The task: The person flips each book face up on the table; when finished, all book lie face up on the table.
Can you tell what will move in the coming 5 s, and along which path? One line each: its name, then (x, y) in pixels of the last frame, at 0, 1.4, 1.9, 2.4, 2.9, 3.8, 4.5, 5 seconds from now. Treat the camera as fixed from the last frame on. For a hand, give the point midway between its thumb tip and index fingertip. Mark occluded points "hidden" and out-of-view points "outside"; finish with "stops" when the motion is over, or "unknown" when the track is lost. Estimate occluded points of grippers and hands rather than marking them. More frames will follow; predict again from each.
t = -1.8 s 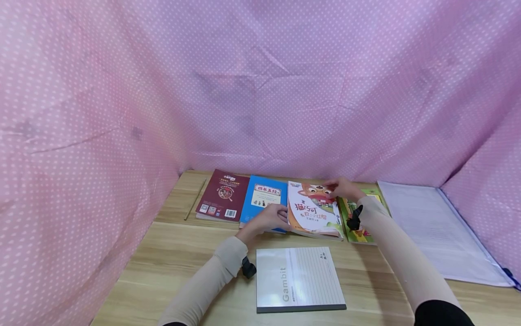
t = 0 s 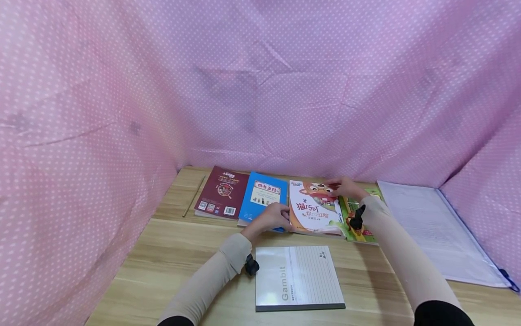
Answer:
left hand: (294, 224) (291, 218) (286, 214) (269, 206) (251, 209) (242, 217) stops
right hand: (326, 190) (326, 191) (326, 190) (321, 183) (303, 181) (287, 188) (284, 189) (283, 189)

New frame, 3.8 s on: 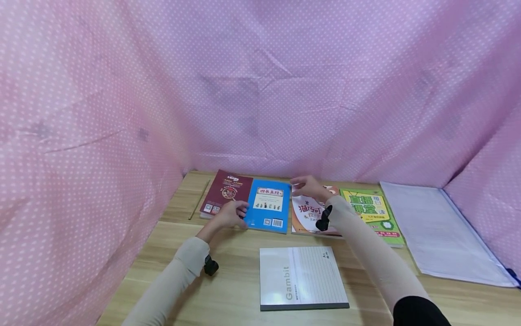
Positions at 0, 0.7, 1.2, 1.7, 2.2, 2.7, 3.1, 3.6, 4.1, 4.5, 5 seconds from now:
left hand: (246, 218) (247, 220) (247, 220) (247, 221) (247, 221) (249, 222) (250, 222) (250, 222) (252, 223) (254, 222) (259, 222)
right hand: (290, 189) (286, 191) (286, 191) (285, 191) (286, 191) (287, 189) (288, 187) (289, 182) (285, 176) (279, 173) (272, 171)

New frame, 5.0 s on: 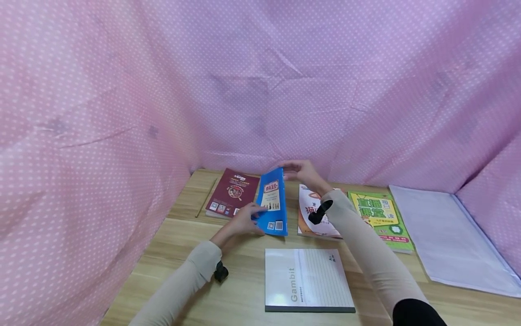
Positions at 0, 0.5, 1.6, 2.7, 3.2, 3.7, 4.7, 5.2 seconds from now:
blue book: (272, 201) (273, 202) (271, 202) (263, 197) (260, 198) (255, 198) (251, 199) (251, 199)
left hand: (265, 222) (278, 213) (277, 202) (263, 188) (256, 185) (246, 185) (240, 185) (237, 187)
right hand: (280, 171) (278, 173) (274, 174) (272, 168) (269, 173) (267, 179) (267, 188) (270, 189)

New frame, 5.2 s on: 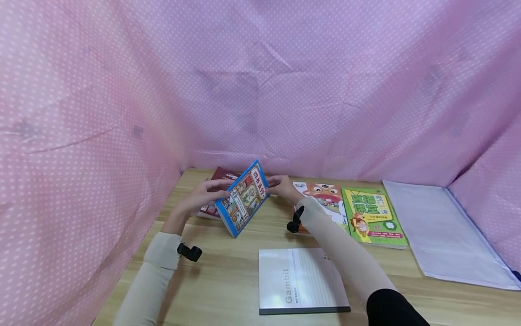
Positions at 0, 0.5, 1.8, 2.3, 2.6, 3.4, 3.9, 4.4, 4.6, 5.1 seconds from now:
blue book: (243, 199) (244, 198) (250, 204) (253, 207) (257, 207) (264, 207) (267, 205) stops
left hand: (227, 188) (221, 195) (226, 207) (228, 212) (231, 214) (240, 217) (244, 216) stops
right hand: (262, 187) (265, 187) (271, 190) (273, 191) (276, 191) (281, 189) stops

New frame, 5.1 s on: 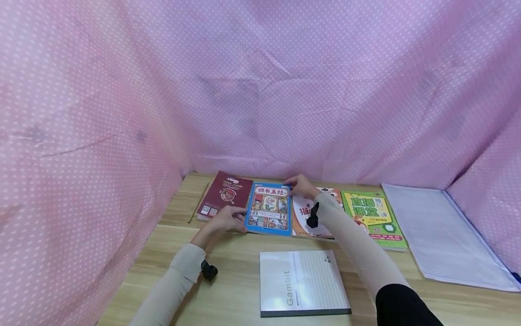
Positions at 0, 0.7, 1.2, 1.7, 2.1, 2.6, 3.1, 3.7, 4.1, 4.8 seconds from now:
left hand: (245, 222) (234, 215) (214, 208) (204, 209) (204, 214) stops
right hand: (284, 190) (284, 188) (277, 182) (261, 185) (251, 189) (246, 188) stops

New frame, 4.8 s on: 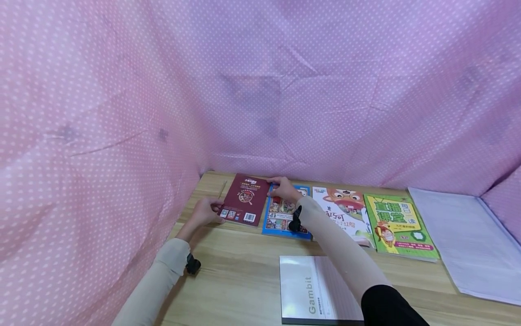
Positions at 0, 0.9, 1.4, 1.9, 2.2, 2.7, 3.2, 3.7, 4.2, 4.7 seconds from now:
right hand: (264, 188) (264, 188) (265, 187) (265, 185) (265, 186) (265, 188) (264, 187) (265, 185) (268, 177) (267, 175)

